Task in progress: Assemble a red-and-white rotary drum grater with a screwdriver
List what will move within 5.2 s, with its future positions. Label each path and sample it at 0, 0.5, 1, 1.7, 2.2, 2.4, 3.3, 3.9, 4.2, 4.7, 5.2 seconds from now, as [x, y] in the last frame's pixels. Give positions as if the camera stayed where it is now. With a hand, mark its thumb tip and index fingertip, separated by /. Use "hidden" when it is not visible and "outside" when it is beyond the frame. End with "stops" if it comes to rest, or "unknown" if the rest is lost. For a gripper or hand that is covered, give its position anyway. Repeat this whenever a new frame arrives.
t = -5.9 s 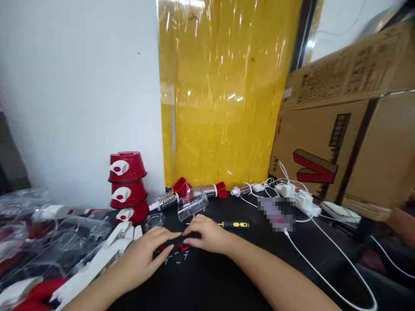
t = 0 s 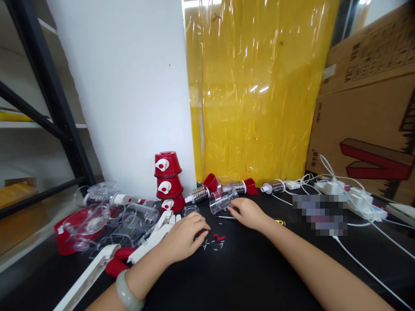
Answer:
clear plastic grater housing: [223, 199] [224, 199] [224, 199] [224, 200] [226, 196] [221, 195] [208, 203] [213, 209] [184, 188] [181, 188] [187, 191]
left hand: [205, 232]/[212, 233] [207, 235]/[213, 235] [209, 237]/[214, 237] [211, 242]/[218, 243] [209, 238]/[218, 233] [204, 223]/[205, 200] [204, 214]/[191, 203] [209, 228]/[203, 209] [195, 205]/[183, 196] [192, 204]/[175, 196] [194, 207]/[178, 195]
right hand: [230, 208]/[236, 214] [236, 202]/[237, 201] [237, 201]/[238, 184] [235, 207]/[234, 189] [236, 202]/[235, 186] [234, 203]/[227, 190] [227, 211]/[231, 184] [228, 212]/[228, 190] [229, 207]/[224, 196] [197, 216]/[196, 214] [200, 211]/[202, 209]

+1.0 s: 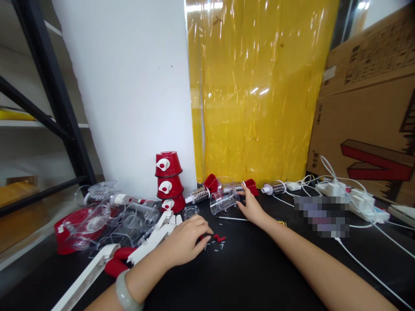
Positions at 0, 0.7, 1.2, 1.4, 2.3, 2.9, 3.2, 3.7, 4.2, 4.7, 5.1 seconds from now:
clear plastic grater housing: [224, 199] [224, 200] [226, 196] [222, 195] [208, 203] [213, 208] [185, 187] [181, 187] [187, 190] [192, 192] [201, 196]
small clear plastic disc: [191, 212] [191, 212] [191, 212] hidden hidden hidden hidden hidden hidden [225, 166] [226, 169]
left hand: [209, 236]/[214, 237] [211, 242]/[218, 243] [209, 238]/[219, 233] [204, 222]/[205, 199] [204, 213]/[191, 203] [209, 228]/[203, 209] [195, 205]/[183, 196] [192, 203]/[175, 195] [194, 206]/[178, 195] [196, 210]/[181, 196] [202, 216]/[187, 198]
right hand: [237, 202]/[239, 184] [235, 207]/[235, 189] [236, 202]/[235, 186] [234, 202]/[227, 190] [228, 211]/[232, 184] [228, 212]/[228, 189] [229, 207]/[224, 196] [197, 216]/[196, 214] [200, 211]/[203, 209] [230, 153]/[228, 159] [231, 154]/[227, 158]

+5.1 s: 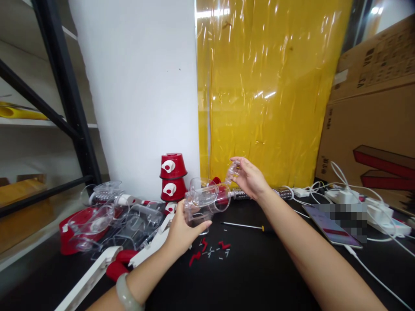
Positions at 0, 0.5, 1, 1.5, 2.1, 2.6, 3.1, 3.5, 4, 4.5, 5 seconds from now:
clear plastic grater housing: [206, 200] [208, 202] [210, 206] [212, 208] [214, 206] [210, 205] [209, 205] [207, 204] [206, 200] stops
small clear plastic disc: [234, 173] [228, 178] [213, 187] [219, 195] [222, 190] [215, 193] [213, 193] [208, 192] [207, 188] [203, 186] [203, 186]
left hand: [207, 221]/[192, 201] [209, 223]/[193, 201] [210, 226]/[195, 201] [211, 228]/[197, 202] [209, 227]/[196, 200] [208, 226]/[195, 199] [208, 225]/[194, 200] [207, 223]/[192, 198] stops
right hand: [240, 158]/[235, 162] [218, 177]/[232, 176] [216, 190]/[205, 179] [230, 217]/[210, 192] [225, 205]/[215, 181] [218, 212]/[208, 184] [214, 208]/[207, 184] [211, 197]/[202, 179] [222, 180]/[209, 168] [217, 187]/[204, 180] [216, 187]/[204, 182]

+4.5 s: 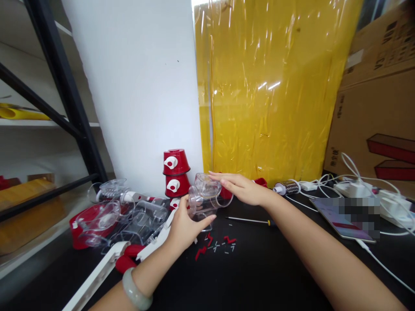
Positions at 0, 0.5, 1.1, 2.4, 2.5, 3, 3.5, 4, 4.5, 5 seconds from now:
clear plastic grater housing: [208, 195] [208, 196] [208, 196] [207, 196] [207, 197] [208, 198] [208, 200] [208, 199] [208, 198] [206, 205]
small clear plastic disc: [206, 181] [206, 182] [206, 182] [207, 187] [207, 188] [204, 197] [204, 200] [205, 201] [205, 199] [202, 209]
left hand: [212, 215]/[196, 198] [211, 215]/[196, 199] [212, 216]/[196, 200] [211, 217]/[195, 195] [211, 216]/[195, 192] [184, 196]/[198, 189] [193, 202]/[199, 191] [206, 215]/[195, 189] [207, 213]/[207, 195] [201, 219]/[205, 204]
right hand: [220, 182]/[207, 176] [220, 182]/[207, 177] [218, 183]/[207, 177] [218, 210]/[209, 173] [218, 210]/[208, 174] [217, 212]/[205, 178] [216, 212]/[202, 184] [217, 210]/[202, 186] [218, 207]/[211, 177] [232, 221]/[232, 219]

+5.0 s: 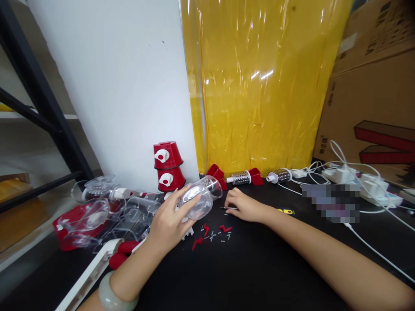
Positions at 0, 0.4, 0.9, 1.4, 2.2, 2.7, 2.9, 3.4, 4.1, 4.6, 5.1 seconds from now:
clear plastic grater housing: [200, 198] [197, 192] [208, 184] stops
small clear plastic disc: [196, 202] [193, 194] [203, 180] stops
black and yellow screwdriver: [267, 210] [267, 210] [267, 210] [267, 210] [267, 210] [267, 210] [267, 210] [260, 206] [232, 193] [228, 196] [229, 196]
small metal screw: [226, 215] [226, 215] [231, 207] [231, 204] [219, 220] hidden hidden hidden [190, 193] [189, 197] [189, 197]
left hand: [195, 211]/[199, 196] [199, 203]/[195, 186] [210, 186]/[204, 173] [210, 188]/[200, 169] [214, 222]/[214, 223] [206, 215]/[206, 217] [203, 213]/[202, 215] [198, 209]/[198, 209] [185, 196]/[185, 197] [187, 197]/[187, 198] [188, 198]/[188, 199]
right hand: [227, 211]/[227, 209] [228, 214]/[228, 216] [231, 208]/[231, 210] [228, 205]/[229, 207] [217, 221]/[217, 222] [237, 211]/[236, 201] [260, 221]/[256, 205] [258, 211]/[255, 211] [234, 196]/[231, 198] stops

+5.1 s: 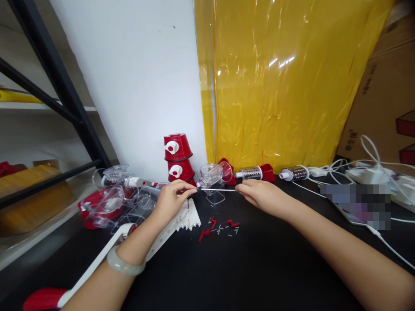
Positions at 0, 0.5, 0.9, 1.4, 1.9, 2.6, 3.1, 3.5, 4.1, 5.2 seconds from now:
clear plastic grater housing: [215, 181] [215, 181] [215, 181] [215, 181] [215, 181] [215, 181] [215, 181] [215, 181] [216, 178] [190, 188]
small clear plastic disc: [211, 173] [211, 173] [211, 173] [211, 173] [211, 173] [211, 173] [211, 173] [211, 173] [212, 172] [188, 191]
black and yellow screwdriver: [240, 190] [240, 191] [240, 191] [240, 192] [238, 194] [228, 205] [228, 193] [245, 166] [250, 165] [263, 187]
small metal screw: [197, 188] [197, 190] [198, 190] [198, 192] [197, 194] hidden hidden [200, 146] [207, 147] [211, 181]
left hand: [196, 190]/[196, 191] [196, 190]/[196, 192] [197, 192]/[197, 190] [197, 193]/[197, 193] [204, 203]/[202, 188] [211, 207]/[215, 206] [199, 197]/[209, 188] [205, 199]/[204, 191] [217, 181]/[206, 167] [187, 200]/[197, 190]
right hand: [243, 193]/[240, 195] [242, 193]/[239, 194] [242, 193]/[239, 194] [241, 194]/[239, 196] [240, 196]/[238, 197] [231, 208]/[225, 205] [235, 199]/[232, 192] [251, 175]/[248, 170] [255, 172]/[253, 170] [275, 195]/[268, 187]

